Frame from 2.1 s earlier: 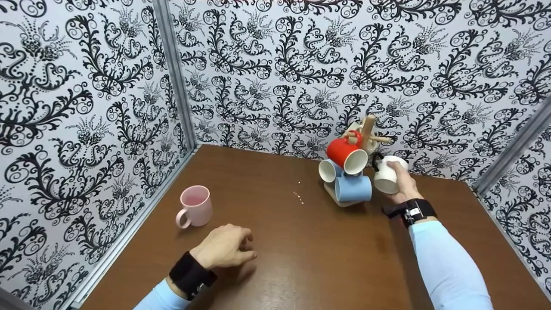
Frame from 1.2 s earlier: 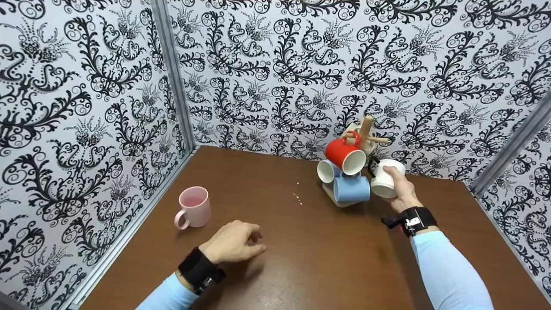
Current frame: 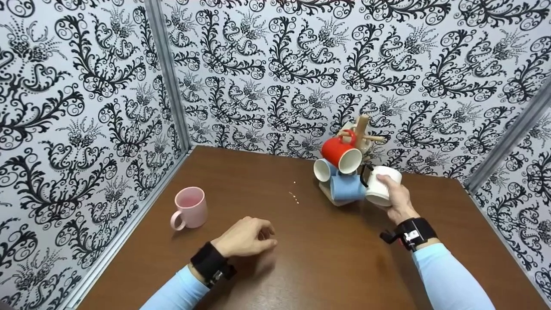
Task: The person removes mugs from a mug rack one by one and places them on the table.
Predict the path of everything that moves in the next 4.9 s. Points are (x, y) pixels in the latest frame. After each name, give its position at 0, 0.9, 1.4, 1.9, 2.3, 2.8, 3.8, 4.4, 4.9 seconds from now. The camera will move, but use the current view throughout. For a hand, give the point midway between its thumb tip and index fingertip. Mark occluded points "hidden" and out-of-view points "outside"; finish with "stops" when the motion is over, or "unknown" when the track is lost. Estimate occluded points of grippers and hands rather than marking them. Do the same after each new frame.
white mug with black handle: (382, 186) (378, 189) (375, 194) (372, 198) (369, 200) (363, 202) (352, 208) (345, 210) (343, 212)
left hand: (276, 242) (289, 233) (296, 230) (297, 229) (297, 225) (301, 225) (313, 219) (323, 218) (327, 220)
right hand: (382, 179) (381, 184) (377, 189) (374, 192) (368, 193) (362, 196) (351, 201) (341, 204) (340, 206)

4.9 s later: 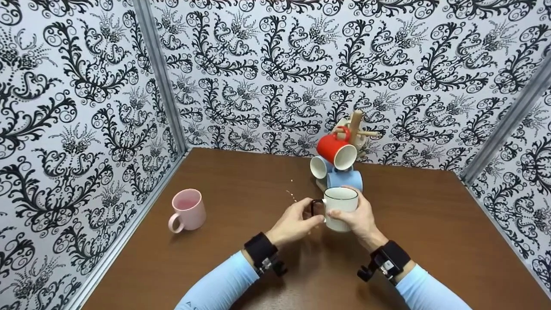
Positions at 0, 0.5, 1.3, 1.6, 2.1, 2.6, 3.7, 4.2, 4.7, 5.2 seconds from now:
white mug with black handle: (340, 208) (339, 210) (334, 214) (332, 217) (328, 219) (324, 218) (306, 210) (291, 205) (275, 201) (263, 202)
left hand: (324, 217) (326, 214) (314, 217) (314, 221) (311, 226) (309, 228) (293, 223) (279, 220) (264, 219) (253, 220)
right hand: (337, 202) (337, 203) (331, 208) (329, 211) (325, 215) (324, 217) (343, 219) (348, 219) (352, 218) (354, 220)

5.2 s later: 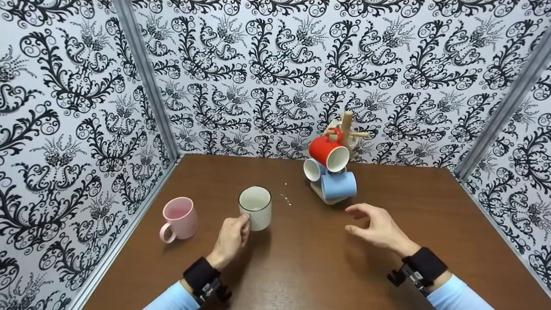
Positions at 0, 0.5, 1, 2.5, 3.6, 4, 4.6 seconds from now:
white mug with black handle: (255, 208) (240, 207) (226, 211) (213, 217) (212, 215) stops
left hand: (245, 227) (230, 226) (219, 230) (207, 233) (208, 233) (202, 232) (199, 227)
right hand: (348, 222) (348, 223) (349, 225) (350, 229) (350, 234) (351, 233) (355, 211)

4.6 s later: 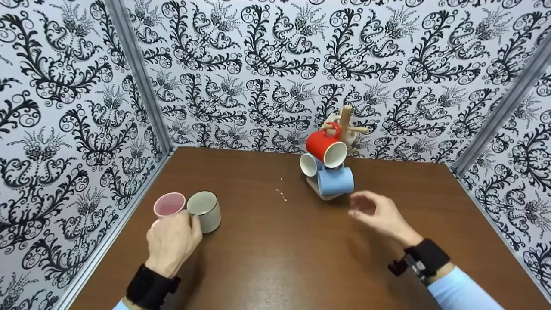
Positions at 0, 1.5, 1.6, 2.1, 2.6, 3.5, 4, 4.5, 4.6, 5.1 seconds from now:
wooden mug rack: (340, 144) (340, 144) (340, 144) (339, 148) (338, 148) (338, 147) (336, 149) (333, 152) (333, 152) (326, 155)
left hand: (191, 225) (273, 223) (279, 210) (311, 147) (325, 130) (333, 134) (326, 131) (321, 130) (320, 129) (318, 126)
right hand: (352, 208) (348, 125) (344, 123) (338, 127) (349, 131) (352, 135) (347, 137) (346, 142) (344, 142) (335, 148)

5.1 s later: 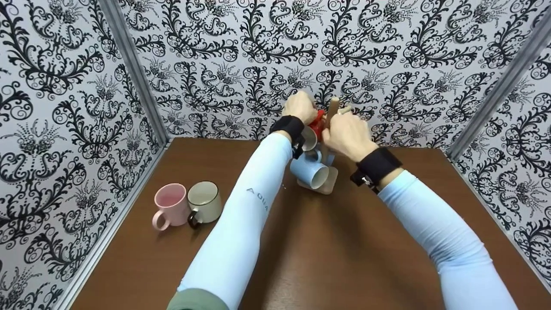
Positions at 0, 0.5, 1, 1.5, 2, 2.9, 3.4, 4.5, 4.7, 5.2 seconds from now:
wooden mug rack: (325, 142) (327, 143) (327, 146) (323, 147) (313, 146) (308, 143) stops
cream mug: hidden (345, 137) (346, 142) (343, 142) (332, 144) (324, 145) (326, 143) stops
left hand: (317, 114) (323, 107) (342, 123) (336, 122) (318, 116) (308, 119) (304, 125) (281, 183) (281, 196) (283, 220)
right hand: (335, 135) (341, 108) (344, 116) (342, 117) (333, 120) (329, 124) (336, 120) (350, 131) (350, 133) (343, 139)

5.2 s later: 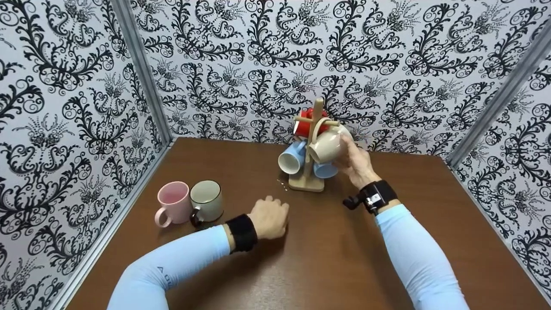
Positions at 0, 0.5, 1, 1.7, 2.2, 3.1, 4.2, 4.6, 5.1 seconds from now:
cream mug: (330, 145) (330, 144) (331, 144) (337, 142) (338, 142) (339, 140) (342, 140) stops
left hand: (283, 220) (284, 232) (284, 231) (289, 233) (294, 241) (296, 241) (292, 242) stops
right hand: (345, 142) (336, 140) (337, 141) (342, 133) (342, 132) (345, 129) (349, 129) stops

